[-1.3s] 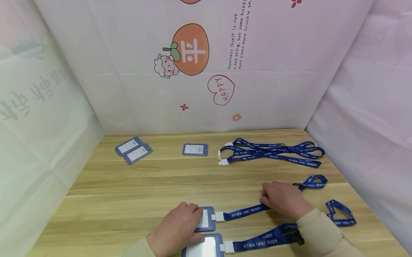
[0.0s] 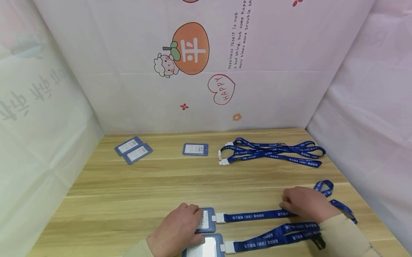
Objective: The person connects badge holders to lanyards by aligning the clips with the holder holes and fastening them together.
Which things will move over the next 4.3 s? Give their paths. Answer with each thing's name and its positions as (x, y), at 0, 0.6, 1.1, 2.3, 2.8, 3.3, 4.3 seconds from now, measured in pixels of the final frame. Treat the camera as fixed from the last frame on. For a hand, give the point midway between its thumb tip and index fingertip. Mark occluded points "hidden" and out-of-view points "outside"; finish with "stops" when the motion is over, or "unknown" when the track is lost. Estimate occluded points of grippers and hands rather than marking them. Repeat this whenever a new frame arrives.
right hand: (289, 205) (299, 203) (306, 201) (266, 188) (251, 179) (241, 171) (234, 162)

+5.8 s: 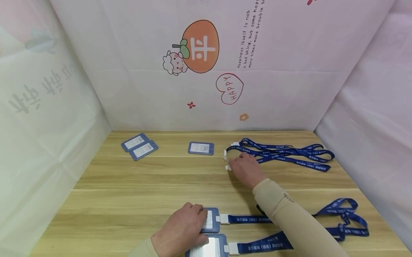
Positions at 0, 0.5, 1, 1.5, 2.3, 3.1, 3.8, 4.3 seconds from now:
left hand: (213, 227) (213, 227) (213, 227) (213, 227) (213, 228) (213, 228) (209, 217) (204, 189)
right hand: (238, 168) (239, 175) (237, 180) (232, 182) (227, 183) stops

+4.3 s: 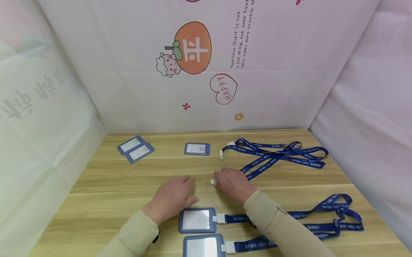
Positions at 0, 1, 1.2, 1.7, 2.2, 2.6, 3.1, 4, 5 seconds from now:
blue badge holder: (197, 148) (197, 148) (197, 148) (197, 149) (197, 150) (197, 151) (196, 152) (196, 154) (196, 159)
left hand: (200, 189) (201, 163) (202, 161) stops

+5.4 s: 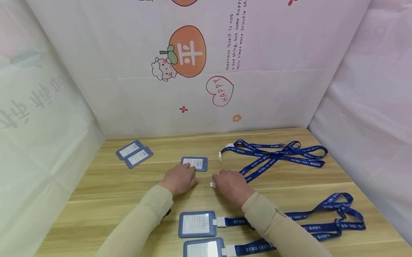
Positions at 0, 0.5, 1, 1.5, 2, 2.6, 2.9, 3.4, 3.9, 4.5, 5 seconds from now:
blue badge holder: (194, 163) (194, 166) (195, 168) (196, 171) (196, 173) (195, 176) (195, 178) (195, 180) (196, 179) (196, 180) (197, 183)
left hand: (200, 175) (200, 179) (200, 182) (201, 185) (201, 187) (200, 191) (199, 193) (199, 193) (203, 182) stops

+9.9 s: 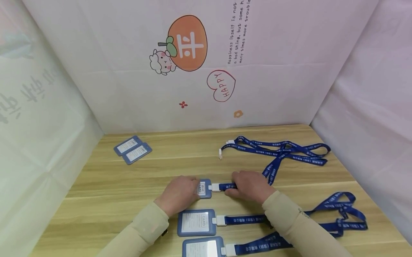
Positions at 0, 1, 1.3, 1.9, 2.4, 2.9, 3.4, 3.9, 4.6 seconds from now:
blue lanyard with white clip: (270, 173) (273, 186) (273, 188) (274, 191) stops
blue badge holder: (196, 188) (196, 190) (196, 191) (196, 194) (197, 196) stops
left hand: (203, 189) (202, 191) (202, 192) (202, 195) (204, 198) stops
right hand: (235, 191) (267, 182) (274, 183) (283, 184) (284, 183) (288, 183) (286, 183) (281, 181) (254, 173)

